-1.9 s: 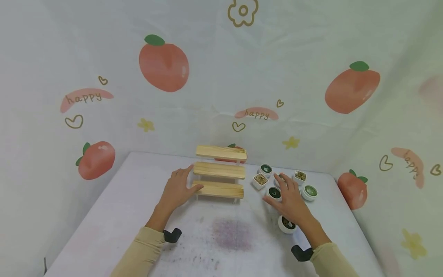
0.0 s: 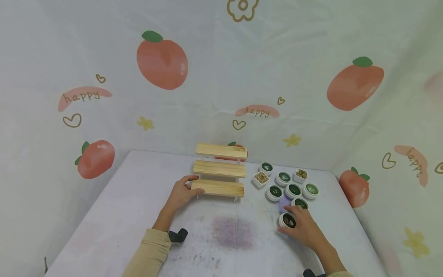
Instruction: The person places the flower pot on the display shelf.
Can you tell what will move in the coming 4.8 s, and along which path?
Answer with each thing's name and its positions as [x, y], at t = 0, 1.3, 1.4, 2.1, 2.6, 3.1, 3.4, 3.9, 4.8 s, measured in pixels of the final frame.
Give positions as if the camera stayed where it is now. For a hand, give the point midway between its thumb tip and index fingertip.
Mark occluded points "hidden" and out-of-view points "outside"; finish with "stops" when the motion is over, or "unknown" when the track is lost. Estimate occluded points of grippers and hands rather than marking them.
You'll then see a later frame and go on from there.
round white pot with dark soil: [287, 222] [270, 202] [266, 200] [248, 189] [230, 185] [215, 184] [206, 183] [202, 183] [201, 182]
right hand: [280, 219] [263, 203] [260, 201] [242, 189] [226, 186] [210, 185] [202, 184] [199, 182] [207, 184]

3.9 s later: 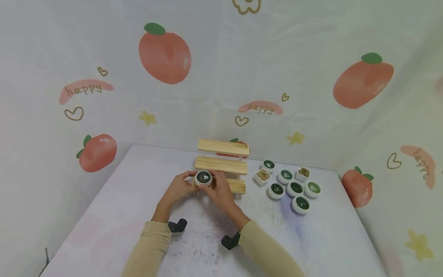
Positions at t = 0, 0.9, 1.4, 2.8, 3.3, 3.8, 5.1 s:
round white pot with green plant: [276, 191] [276, 191] [276, 191] [276, 191] [275, 191] [275, 189] [239, 179]
right hand: [200, 179] [208, 180] [229, 181] [273, 188] [275, 190] [273, 188] [237, 178]

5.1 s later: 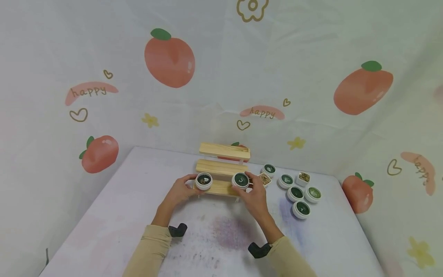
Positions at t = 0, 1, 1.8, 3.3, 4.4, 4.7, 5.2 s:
round white pot with green plant: [240, 182] [222, 183] stops
round white pot with green plant: [301, 210] [301, 210] [301, 210] [301, 210] [301, 210] [300, 207] [289, 196]
right hand: [238, 181] [219, 183] [220, 184] [296, 198] [302, 211] [299, 207] [286, 195]

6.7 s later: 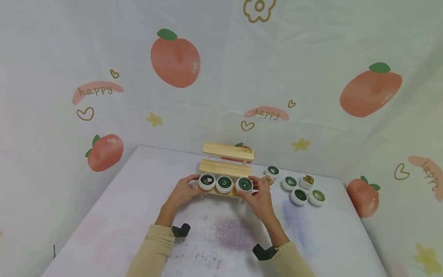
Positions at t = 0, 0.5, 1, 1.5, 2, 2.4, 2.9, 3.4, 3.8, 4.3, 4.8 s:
square white pot with pebbles: [268, 182] [268, 182] [268, 182] [268, 182] [268, 182] [267, 182] [267, 183] [269, 177] [265, 168] [254, 164] [231, 163]
right hand: [242, 185] [239, 187] [245, 185] [262, 180] [266, 182] [266, 182] [266, 182] [267, 177] [262, 168] [252, 164] [230, 164]

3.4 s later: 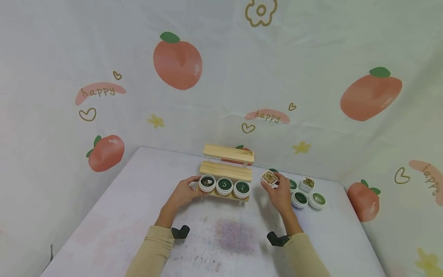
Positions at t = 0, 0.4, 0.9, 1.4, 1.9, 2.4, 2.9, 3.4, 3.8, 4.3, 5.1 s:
square white pot with pebbles: [269, 179] [265, 170] [254, 166] [232, 165] [215, 167] [210, 164] stops
right hand: [267, 179] [263, 170] [252, 166] [231, 166] [212, 167] [209, 164] [210, 161] [211, 162] [222, 164] [241, 163] [263, 167]

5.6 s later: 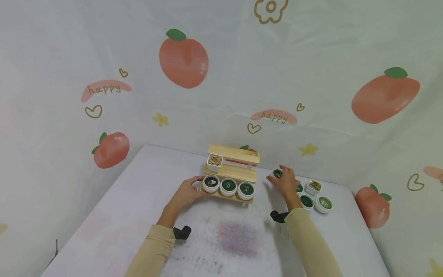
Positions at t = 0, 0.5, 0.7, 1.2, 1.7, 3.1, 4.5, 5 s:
round white pot with green plant: [277, 175] [276, 176] [277, 176] [281, 175] [281, 170] [255, 170] [231, 167] [231, 167]
right hand: [274, 172] [275, 175] [277, 175] [280, 174] [278, 169] [251, 169] [229, 165] [228, 165]

